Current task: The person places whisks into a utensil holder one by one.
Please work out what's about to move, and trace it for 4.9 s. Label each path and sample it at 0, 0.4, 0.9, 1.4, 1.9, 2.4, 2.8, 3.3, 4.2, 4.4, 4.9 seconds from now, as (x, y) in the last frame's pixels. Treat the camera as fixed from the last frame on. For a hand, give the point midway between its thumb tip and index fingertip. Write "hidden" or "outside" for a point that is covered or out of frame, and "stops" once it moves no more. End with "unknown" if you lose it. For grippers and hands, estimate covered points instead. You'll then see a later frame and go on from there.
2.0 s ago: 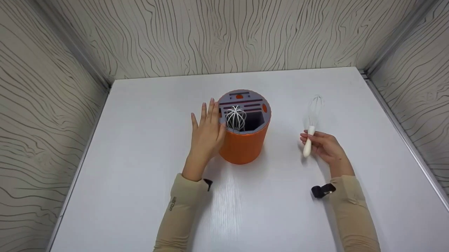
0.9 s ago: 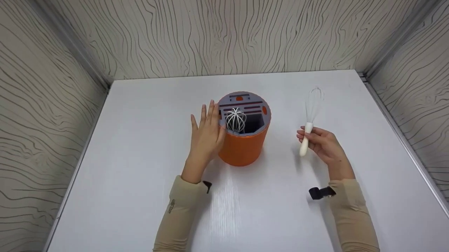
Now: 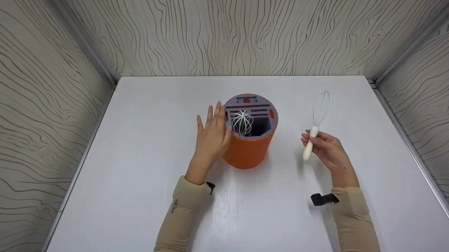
white wire whisk: (316, 125) (318, 122) (314, 118) (308, 112) (303, 107) (298, 104) (292, 102) (289, 99) (282, 94) (283, 93) (280, 90)
right hand: (313, 141) (314, 137) (310, 134) (304, 129) (298, 125) (293, 122) (288, 121) (284, 119) (277, 115) (276, 113) (274, 111)

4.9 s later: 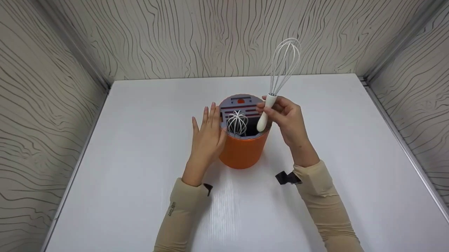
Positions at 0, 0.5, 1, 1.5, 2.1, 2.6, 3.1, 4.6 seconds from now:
white wire whisk: (274, 90) (268, 94) (268, 96) (269, 103) (266, 111) (264, 114) stops

